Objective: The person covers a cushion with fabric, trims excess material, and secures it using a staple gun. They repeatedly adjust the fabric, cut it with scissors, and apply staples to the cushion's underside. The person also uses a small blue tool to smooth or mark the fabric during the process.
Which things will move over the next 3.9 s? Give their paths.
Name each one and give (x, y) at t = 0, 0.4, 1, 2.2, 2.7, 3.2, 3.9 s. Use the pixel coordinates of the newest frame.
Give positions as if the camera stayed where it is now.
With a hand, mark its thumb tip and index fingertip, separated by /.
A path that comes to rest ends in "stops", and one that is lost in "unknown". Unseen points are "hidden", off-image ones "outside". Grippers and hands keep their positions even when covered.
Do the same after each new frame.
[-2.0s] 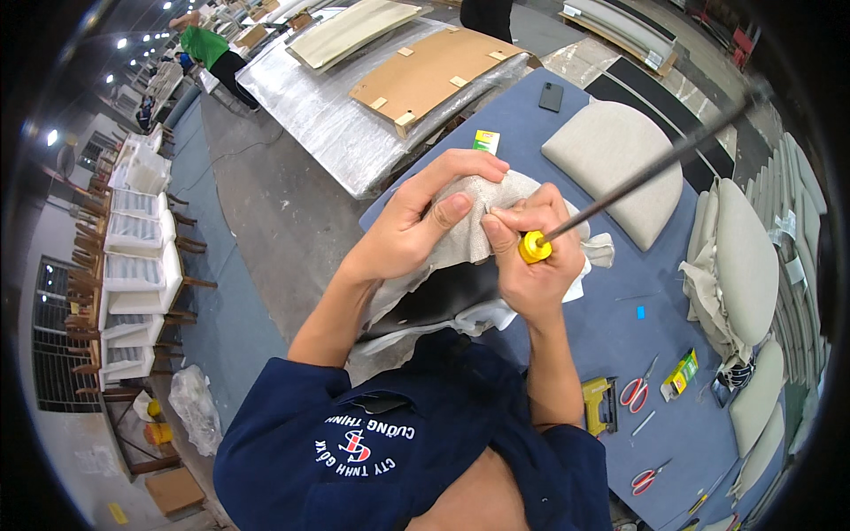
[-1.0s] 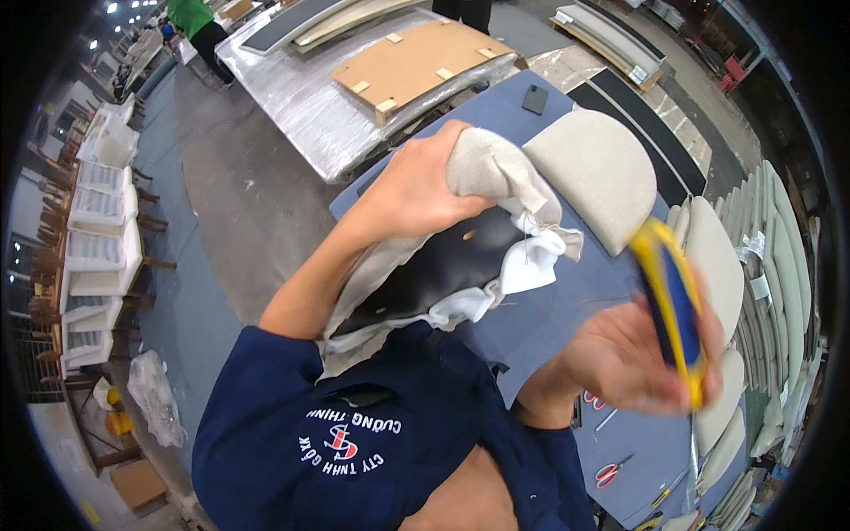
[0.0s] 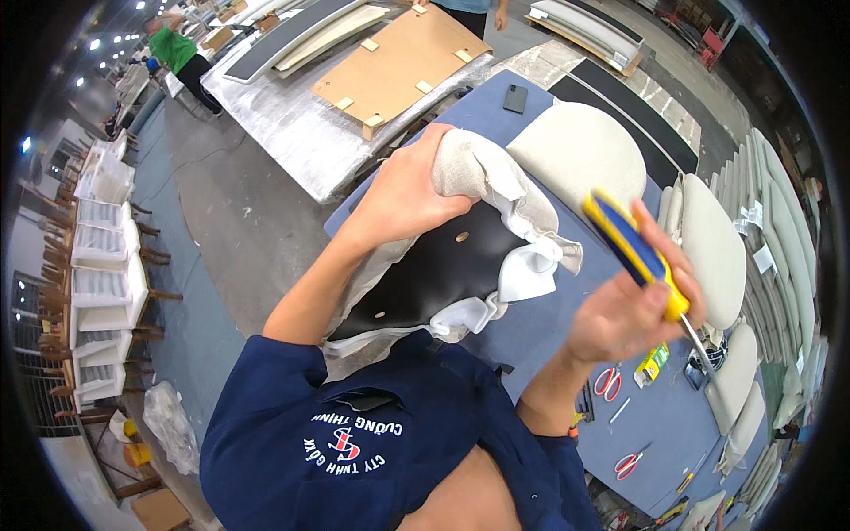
cushion with loose beige fabric cover and black underside: (449, 255) (440, 256) (498, 272) (514, 256) (463, 288) (402, 269) (469, 270)
long screwdriver with yellow and blue handle: (660, 281) (516, 186) (619, 349) stops
small flat blue tool: (609, 307) (609, 307) (609, 307) (658, 360) (607, 262) (440, 264) (514, 181)
left hand: (469, 197)/(461, 138) (477, 210)/(473, 141) (425, 185)/(439, 165) (458, 201)/(457, 158) (498, 344)/(498, 255) (462, 363)/(455, 280) (494, 354)/(512, 255)
right hand: (650, 259)/(670, 252) (479, 186)/(497, 174) (604, 343)/(608, 345) (660, 358)/(661, 349) (589, 301)/(578, 289) (479, 358)/(446, 326) (535, 223)/(505, 191)

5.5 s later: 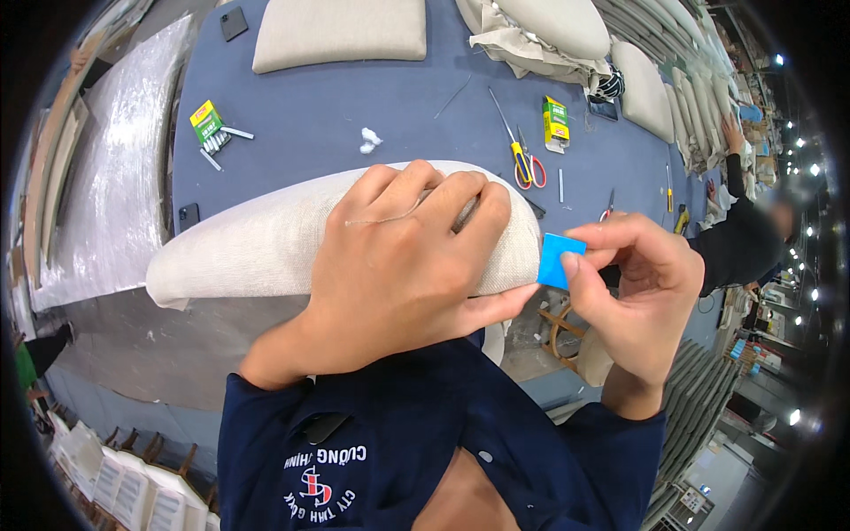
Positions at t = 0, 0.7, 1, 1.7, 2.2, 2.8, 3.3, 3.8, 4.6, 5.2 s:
cushion with loose beige fabric cover and black underside: (332, 236) (335, 210) (340, 209) (312, 179) (306, 179) (326, 203) (321, 210) (331, 213) (366, 152) (266, 139)
small flat blue tool: (560, 260) (571, 240) (573, 242) (619, 195) (505, 155) (555, 223) (572, 226) (601, 212) (592, 156) (544, 152)
left hand: (495, 277)/(487, 199) (498, 261)/(496, 181) (504, 266)/(500, 185) (459, 174)/(426, 96) (437, 179)/(410, 87) (484, 234)/(479, 153) (496, 237)/(491, 168) (528, 231)/(507, 172) (429, 152)/(397, 72) (141, 122)/(137, 114)
right hand: (570, 258)/(574, 235) (574, 230)/(579, 205) (576, 229)/(580, 205) (632, 181)/(631, 172) (513, 142)/(532, 122) (557, 213)/(581, 195) (571, 214)/(590, 196) (594, 201)/(607, 188) (600, 149)/(599, 149) (449, 105)/(449, 98)

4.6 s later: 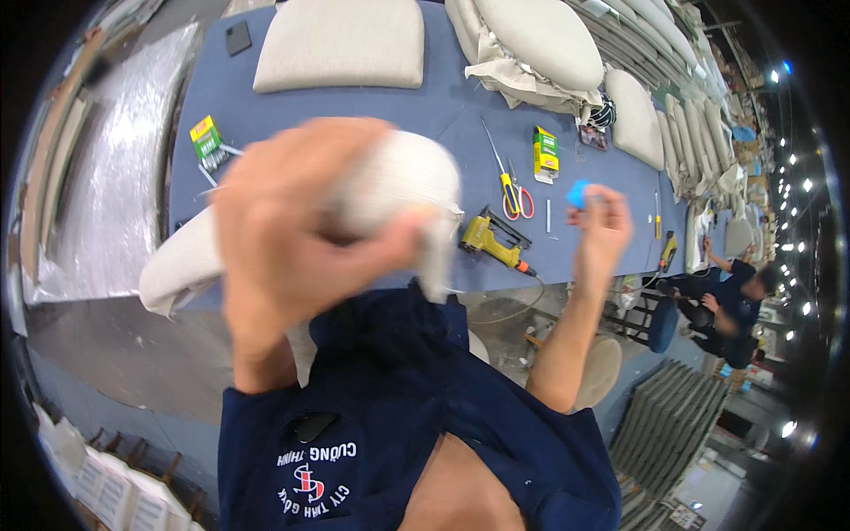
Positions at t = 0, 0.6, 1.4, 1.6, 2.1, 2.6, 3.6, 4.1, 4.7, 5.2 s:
cushion with loose beige fabric cover and black underside: (345, 212) (254, 186) (203, 232) (195, 226) (200, 216) (189, 247) (206, 222) (196, 224) (189, 231) (188, 235)
small flat blue tool: (579, 195) (515, 191) (462, 189) stops
left hand: (406, 213)/(377, 129) (134, 163)/(131, 152) (139, 155)/(140, 127) (122, 136)/(131, 112) (83, 196)/(96, 166) (119, 158)/(128, 124) (162, 163)/(157, 119) (156, 183)/(157, 118) (153, 191)/(163, 116) (178, 191)/(112, 154)
right hand: (587, 189)/(586, 188) (438, 142)/(439, 134) (201, 83)/(210, 62) (209, 161)/(210, 147) (177, 263)/(155, 239) (165, 197)/(173, 186) (181, 183)/(211, 144) (179, 193)/(200, 161) (182, 194)/(208, 166) (189, 166)/(173, 135)

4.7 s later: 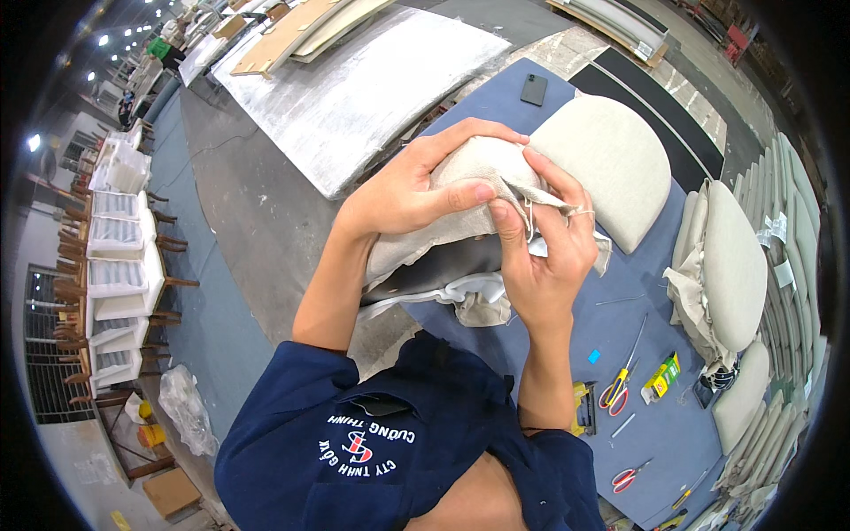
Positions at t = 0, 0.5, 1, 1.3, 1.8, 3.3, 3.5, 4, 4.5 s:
cushion with loose beige fabric cover and black underside: (471, 232) (469, 234) (459, 230) (459, 232) (462, 235) (474, 228) (478, 229) (479, 230) (498, 224)
left hand: (493, 196)/(517, 143) (487, 202)/(488, 136) (436, 163)/(430, 166) (445, 186)/(449, 188) (474, 193)/(455, 198) (508, 191)/(467, 183) (506, 189)/(465, 186) (493, 179)/(462, 182) (540, 149)/(518, 152)
right hand: (489, 208)/(515, 210) (503, 194)/(517, 167) (480, 207)/(492, 178) (484, 202)/(501, 180) (471, 219)/(482, 209) (520, 206)/(559, 163) (525, 211)/(563, 166) (527, 217)/(568, 172) (571, 184)/(592, 155)

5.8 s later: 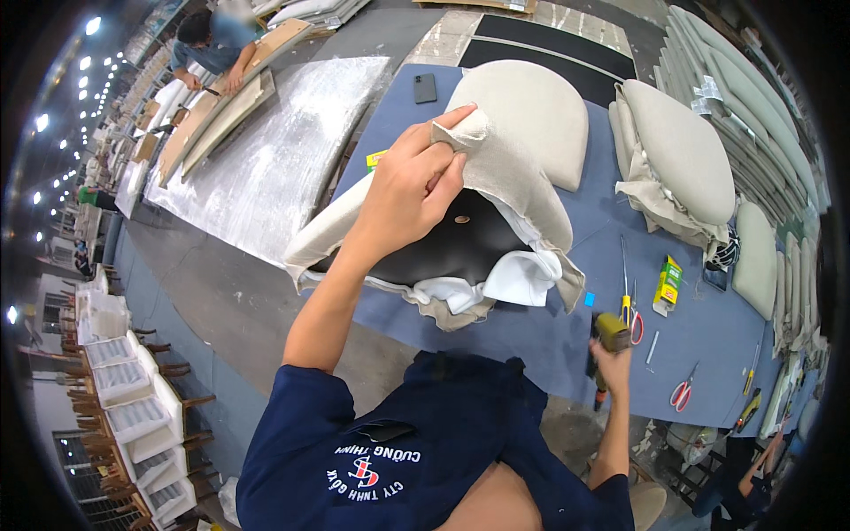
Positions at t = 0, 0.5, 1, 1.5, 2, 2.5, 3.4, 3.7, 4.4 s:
cushion with loose beige fabric cover and black underside: (452, 226) (434, 268) (411, 295) (430, 302) (435, 310) (447, 303) (390, 281) (376, 270) (374, 265)
yellow pneumatic staple gun: (610, 340) (562, 328) (484, 376) (491, 409) (498, 414) (500, 416) (583, 340) (569, 338) (580, 335)
left hand: (460, 162)/(441, 173) (437, 243)/(438, 227) (385, 317)/(386, 307) (401, 322)/(404, 314) (419, 339)/(418, 331) (422, 345)/(420, 337) (380, 225)/(325, 205) (389, 209)/(349, 183) (350, 270)/(342, 173)
right hand: (593, 344)/(613, 324) (530, 330)/(577, 258) (454, 388)/(480, 299) (460, 405)/(487, 325) (452, 416)/(469, 351) (459, 416)/(494, 337) (581, 342)/(588, 302) (562, 346)/(567, 306) (606, 259)/(613, 239)

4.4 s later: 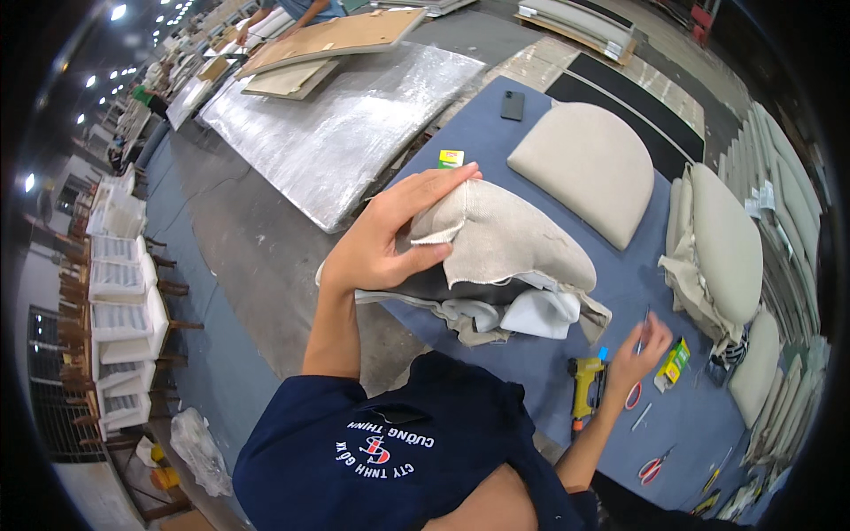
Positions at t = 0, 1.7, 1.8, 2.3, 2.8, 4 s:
cushion with loose beige fabric cover and black underside: (471, 259) (563, 350) (568, 346) (547, 332) (526, 339) (531, 348)
small flat blue tool: (603, 353) hidden hidden (673, 296) (644, 342) (634, 351)
left hand: (449, 255)/(469, 163) (544, 376)/(552, 377) (553, 371)/(559, 373) (552, 367)/(590, 352) (567, 369)/(599, 363) (601, 378)/(629, 365)
right hand: (639, 328)/(651, 313) (602, 347)/(612, 350) (600, 348)/(609, 351) (666, 303)/(662, 291) (647, 365)/(658, 341) (656, 371)/(667, 352)

